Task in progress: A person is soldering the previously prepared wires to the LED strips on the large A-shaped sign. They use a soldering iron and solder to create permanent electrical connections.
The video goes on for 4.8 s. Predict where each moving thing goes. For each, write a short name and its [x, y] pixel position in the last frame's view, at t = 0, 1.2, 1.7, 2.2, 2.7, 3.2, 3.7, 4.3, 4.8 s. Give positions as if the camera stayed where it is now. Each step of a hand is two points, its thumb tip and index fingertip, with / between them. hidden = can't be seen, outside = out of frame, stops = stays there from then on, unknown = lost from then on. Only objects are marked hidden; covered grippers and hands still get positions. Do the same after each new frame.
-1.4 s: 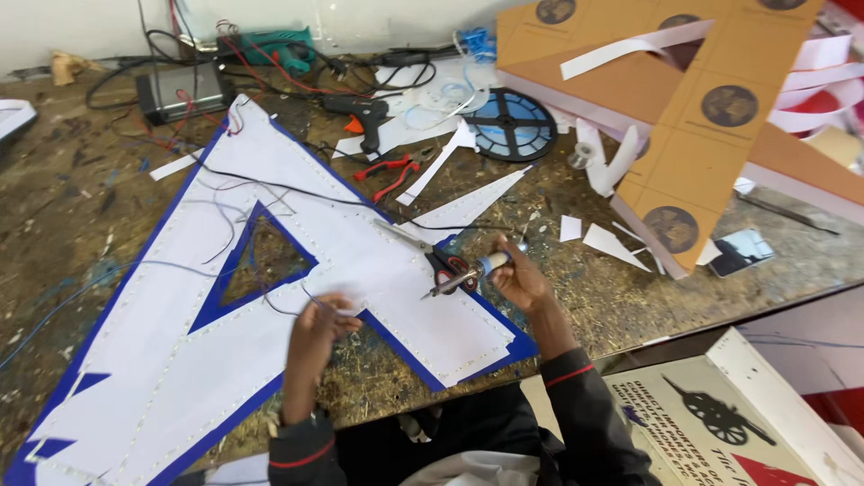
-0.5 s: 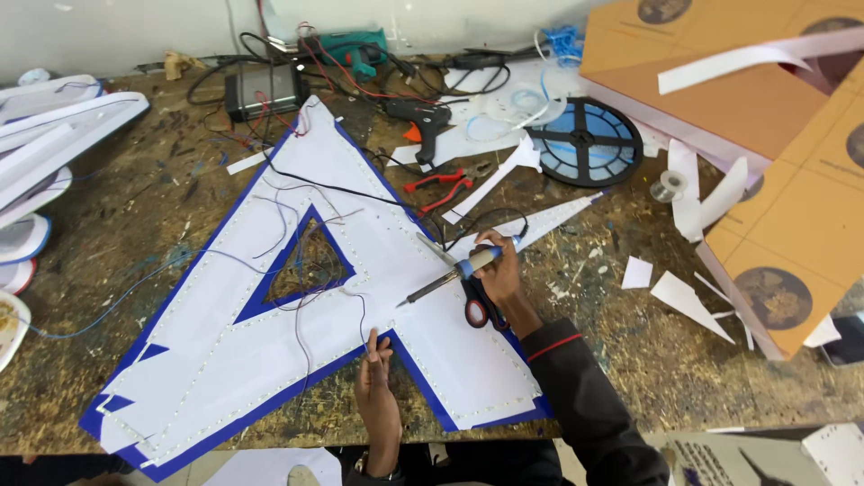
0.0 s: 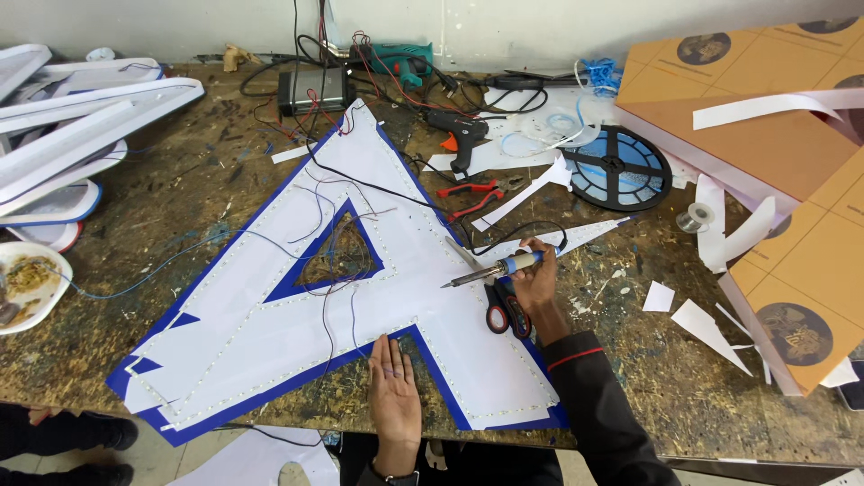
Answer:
blue-handled soldering iron: [502, 267] [497, 247] [503, 240] [494, 222] [491, 222] [489, 222] [512, 222] [484, 238] [473, 261]
small spool of solder wire: [694, 219] [694, 219] [694, 219] [694, 219] [683, 233] [671, 250] [358, 326] [341, 329] [325, 333]
left hand: [370, 371]/[378, 346] [369, 306]/[379, 300] [398, 310]/[377, 340] [651, 312]/[614, 314] [747, 208]/[742, 218] [684, 264]/[696, 265] [358, 363]/[358, 328] [342, 345]/[339, 327] [358, 341]/[364, 343]
right hand: [551, 236]/[520, 247] [534, 236]/[517, 240] [543, 235]/[515, 233] [538, 225]/[504, 212] [575, 208]/[544, 191] [530, 221]/[498, 209] [537, 225]/[518, 212] [512, 222]/[488, 225] [500, 233]/[478, 246]

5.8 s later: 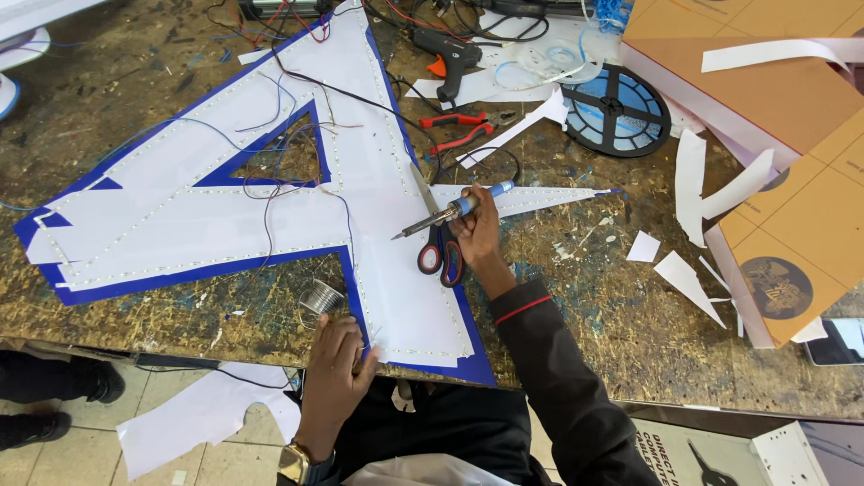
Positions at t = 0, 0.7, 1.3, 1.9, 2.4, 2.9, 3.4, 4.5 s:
blue-handled soldering iron: [454, 211] [454, 208] [452, 216] [454, 224] [455, 224] [456, 223] [469, 229] [460, 222]
left hand: [378, 353]/[362, 359] [398, 374]/[355, 374] [351, 342]/[350, 327] [356, 340]/[353, 334] [355, 341]/[353, 335] [354, 339]/[353, 335] [426, 358]/[422, 355] [405, 359]/[402, 360]
right hand: [477, 185]/[463, 200] [483, 189]/[465, 201] [476, 190]/[461, 206] [469, 195]/[459, 217] [468, 195]/[459, 216] [467, 194]/[458, 216] [469, 195]/[466, 215] [470, 191]/[462, 210]

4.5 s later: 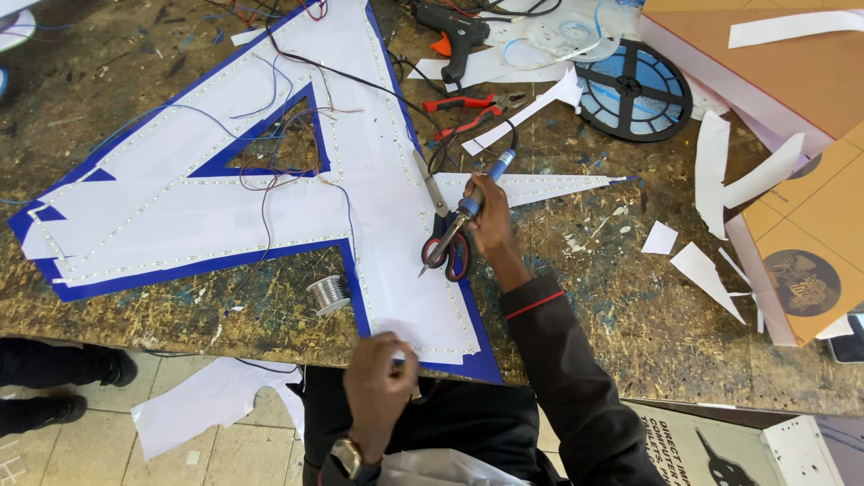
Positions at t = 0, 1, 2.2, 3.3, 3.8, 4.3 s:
blue-handled soldering iron: [467, 211] [471, 210] [423, 194] [455, 207] [454, 221] [454, 224]
large white and blue A-shaped LED sign: [309, 189] [307, 195] [290, 180] stops
red and black scissors: [443, 224] [443, 224] [416, 226] [467, 205] stops
left hand: [410, 353]/[406, 353] [515, 391]/[499, 372] [429, 337]/[430, 338] [403, 321]/[403, 333] [406, 324]/[406, 325] [403, 318]/[397, 329]
right hand: [478, 178]/[469, 198] [483, 177]/[476, 195] [458, 188]/[435, 193] [460, 182]/[461, 201] [455, 189]/[452, 213] [455, 189]/[451, 218]

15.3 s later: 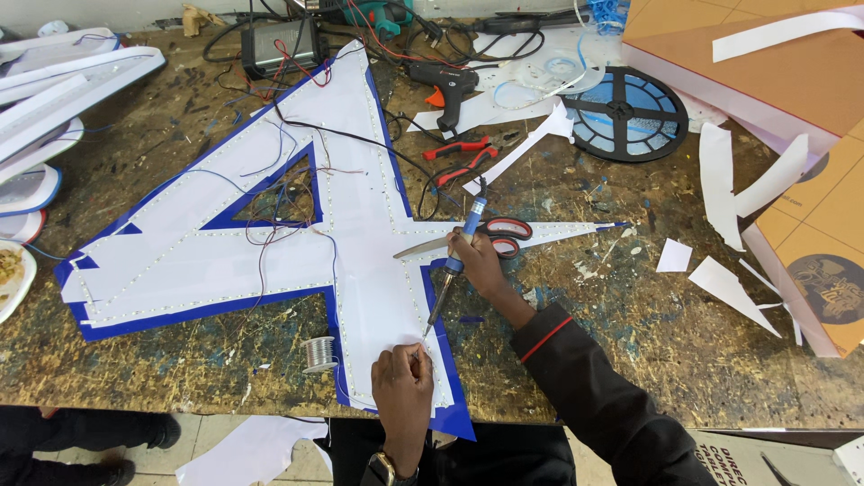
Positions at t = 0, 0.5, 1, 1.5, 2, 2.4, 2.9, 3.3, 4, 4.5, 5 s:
blue-handled soldering iron: [454, 263] [455, 264] [454, 263] [456, 262] [454, 263] [455, 264] [454, 264] [456, 263] [455, 263] [455, 264] [473, 240]
left hand: [424, 359]/[421, 361] [424, 358]/[420, 360] [424, 358]/[420, 359] [424, 359]/[422, 358] [425, 358]/[422, 356] [425, 357]/[420, 355] [428, 360]/[424, 364] [425, 359]/[422, 360] [422, 357]/[420, 355] [421, 357]/[419, 356] [376, 355]/[329, 339]
right hand: [448, 232]/[449, 259] [448, 234]/[448, 258] [448, 233]/[448, 259] [450, 230]/[450, 256] [447, 234]/[447, 259] [448, 232]/[447, 257] [447, 232]/[449, 257] [450, 231]/[450, 258] [450, 231]/[450, 256] [448, 230]/[449, 255] [482, 211]/[477, 231]

